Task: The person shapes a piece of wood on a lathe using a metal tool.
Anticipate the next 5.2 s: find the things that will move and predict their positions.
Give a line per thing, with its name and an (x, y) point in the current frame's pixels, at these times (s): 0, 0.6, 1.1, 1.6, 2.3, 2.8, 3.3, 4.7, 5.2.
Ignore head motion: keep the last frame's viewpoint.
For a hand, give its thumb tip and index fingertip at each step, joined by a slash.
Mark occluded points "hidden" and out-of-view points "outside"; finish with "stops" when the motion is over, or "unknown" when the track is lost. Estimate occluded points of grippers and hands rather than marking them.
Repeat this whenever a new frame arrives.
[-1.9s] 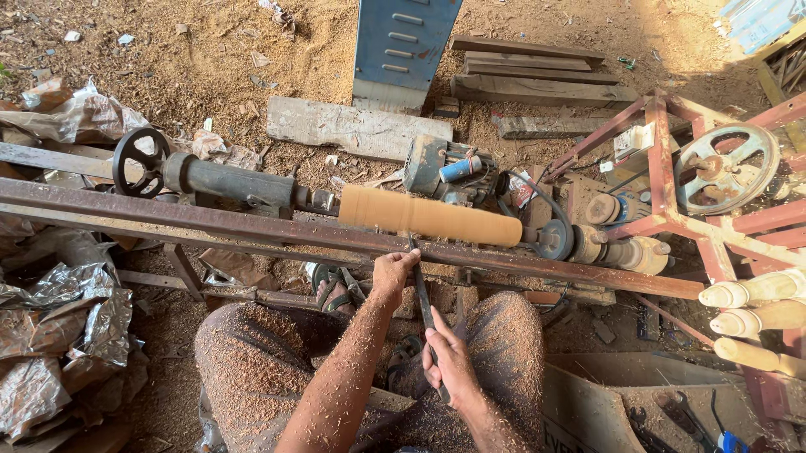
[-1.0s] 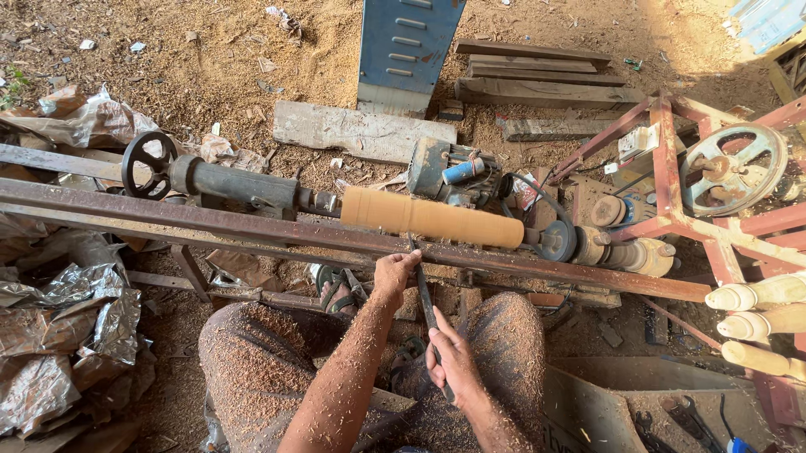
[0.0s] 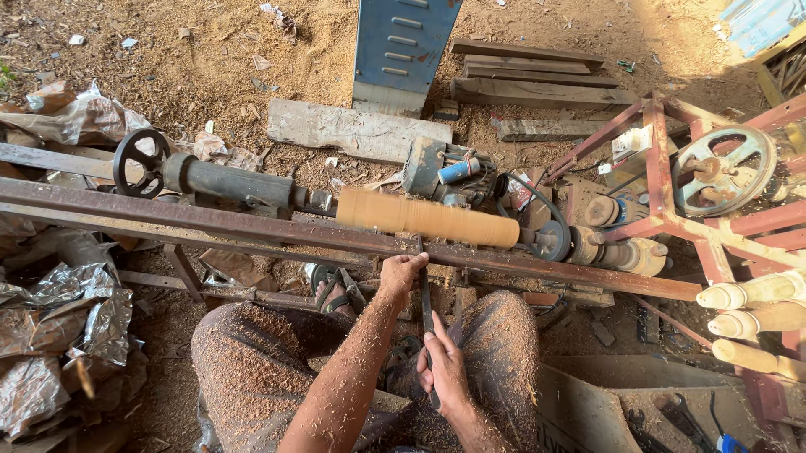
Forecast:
left hand: (425, 256)/(424, 265) (423, 256)/(422, 265) (417, 254)/(417, 263) (423, 257)/(425, 267) (427, 257)/(435, 266) (423, 255)/(432, 266) (432, 259)/(441, 268) (427, 258)/(438, 268) (439, 258)/(448, 270)

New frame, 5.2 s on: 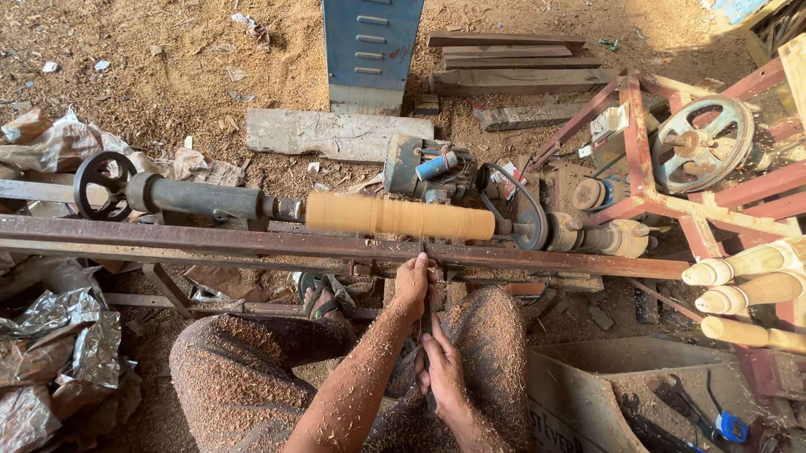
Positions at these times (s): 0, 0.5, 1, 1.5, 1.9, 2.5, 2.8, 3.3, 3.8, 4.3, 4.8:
long metal turning chisel: (427, 322) (423, 325) (434, 327) (438, 328) (445, 329) (458, 330) (458, 329) (462, 332) (470, 332) (477, 330) (477, 330)
left hand: (423, 255)/(434, 267) (413, 259)/(425, 268) (422, 260)/(433, 268) (430, 259)/(441, 268) (439, 260)/(450, 270) (450, 260)/(461, 272) (452, 261)/(463, 273) (456, 263)/(468, 275) (466, 264)/(477, 276) (477, 264)/(487, 275) (478, 264)/(488, 276)
right hand: (428, 341)/(432, 314) (424, 341)/(430, 317) (437, 345)/(439, 320) (440, 343)/(442, 317) (447, 344)/(450, 319) (459, 343)/(460, 319) (461, 345)/(463, 320) (464, 346)/(467, 322) (471, 347)/(474, 322) (477, 345)/(481, 322) (478, 343)/(482, 321)

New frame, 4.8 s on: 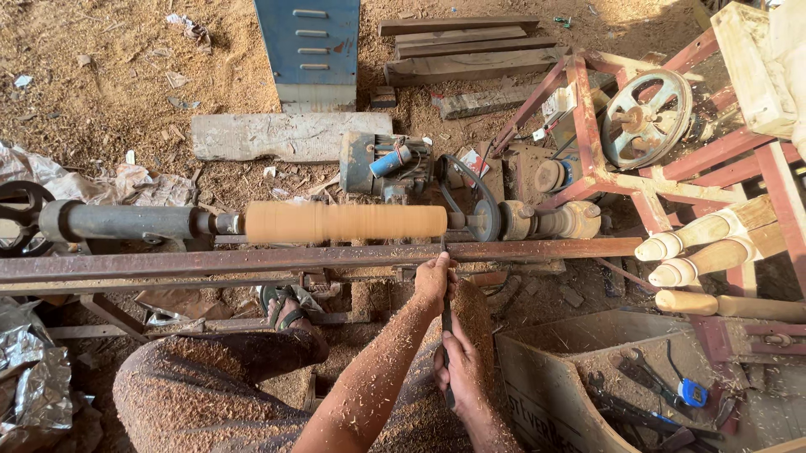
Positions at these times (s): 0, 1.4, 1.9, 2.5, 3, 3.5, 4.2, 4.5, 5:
long metal turning chisel: (447, 322) (397, 326) (408, 329) (420, 324) (408, 324) (393, 322) (375, 321) (368, 321) (364, 322)
left hand: (445, 253)/(456, 265) (383, 256)/(395, 267) (397, 259)/(409, 268) (413, 254)/(424, 266) (400, 253)/(412, 264) (382, 253)/(393, 262) (362, 252)/(376, 261) (355, 253)/(367, 262) (349, 254)/(361, 263)
right hand: (446, 337)/(451, 313) (400, 344)/(404, 317) (411, 346)/(414, 321) (423, 341)/(423, 315) (411, 340)/(413, 314) (394, 341)/(399, 314) (376, 339)/(382, 313) (371, 340)/(375, 314) (364, 341)/(369, 314)

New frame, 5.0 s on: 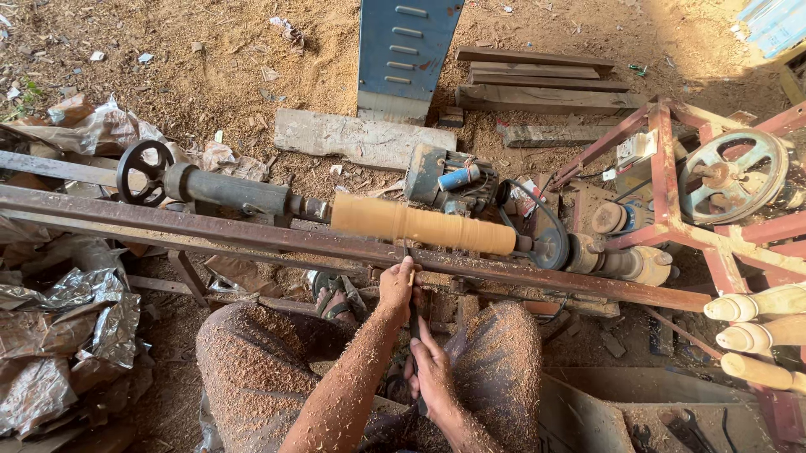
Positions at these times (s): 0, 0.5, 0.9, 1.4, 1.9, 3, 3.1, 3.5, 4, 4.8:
left hand: (408, 259)/(417, 269) (405, 256)/(415, 268) (404, 256)/(414, 267) (403, 255)/(414, 265) (403, 256)/(413, 267) (423, 259)/(432, 273) (420, 260)/(430, 272) (412, 260)/(421, 272) (406, 257)/(416, 269) (429, 264)/(439, 276)

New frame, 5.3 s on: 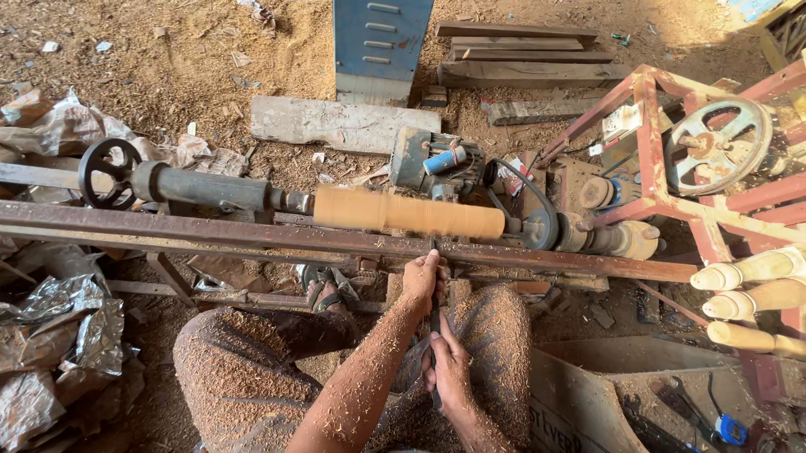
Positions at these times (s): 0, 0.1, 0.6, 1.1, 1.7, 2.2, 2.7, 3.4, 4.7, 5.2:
long metal turning chisel: (435, 321) (438, 320) (451, 322) (445, 322) (442, 321) (454, 320) (463, 323) (473, 326) (488, 327) (494, 324)
left hand: (435, 252)/(445, 263) (437, 252)/(447, 264) (452, 254)/(461, 266) (445, 255)/(453, 268) (436, 251)/(445, 262) (451, 254)/(460, 265) (460, 255)/(467, 267) (471, 258)/(480, 271) (489, 261)/(495, 274) (488, 257)/(496, 269)
right hand: (434, 337)/(442, 313) (437, 337)/(444, 313) (452, 340)/(458, 318) (446, 342)/(451, 318) (444, 337)/(447, 313) (457, 339)/(458, 315) (467, 341)/(468, 315) (477, 342)/(479, 318) (491, 343)/(493, 321) (501, 338)/(500, 316)

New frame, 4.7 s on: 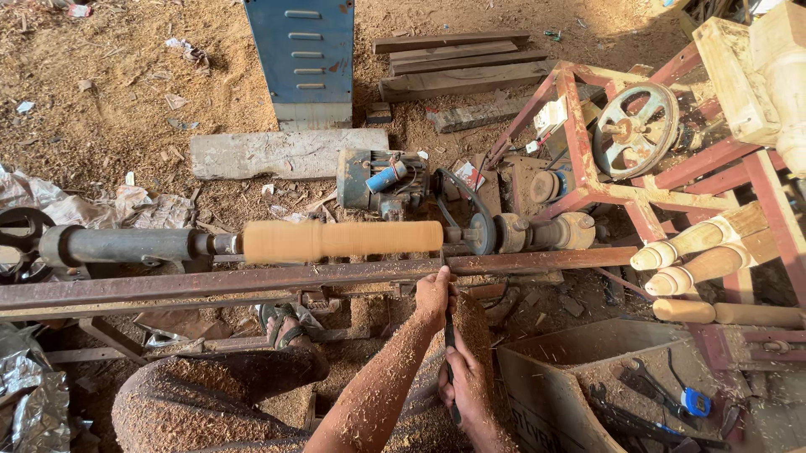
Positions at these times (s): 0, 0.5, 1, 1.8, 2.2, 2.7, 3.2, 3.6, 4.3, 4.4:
long metal turning chisel: (450, 335) (455, 331) (455, 330) (457, 335) (454, 332) (450, 331) (447, 332) (440, 333) (423, 335) (422, 335)
left hand: (445, 268)/(452, 280) (442, 264)/(452, 274) (442, 264)/(452, 274) (441, 268)/(453, 280) (446, 266)/(456, 277) (442, 263)/(452, 275) (434, 264)/(445, 275) (426, 264)/(438, 275) (410, 267)/(421, 277) (409, 267)/(418, 277)
right hand: (451, 351)/(453, 328) (459, 345)/(459, 322) (457, 348)/(459, 323) (461, 350)/(461, 325) (455, 347)/(458, 323) (452, 346)/(454, 321) (450, 347)/(450, 321) (443, 349)/(444, 323) (424, 350)/(426, 325) (424, 351)/(425, 325)

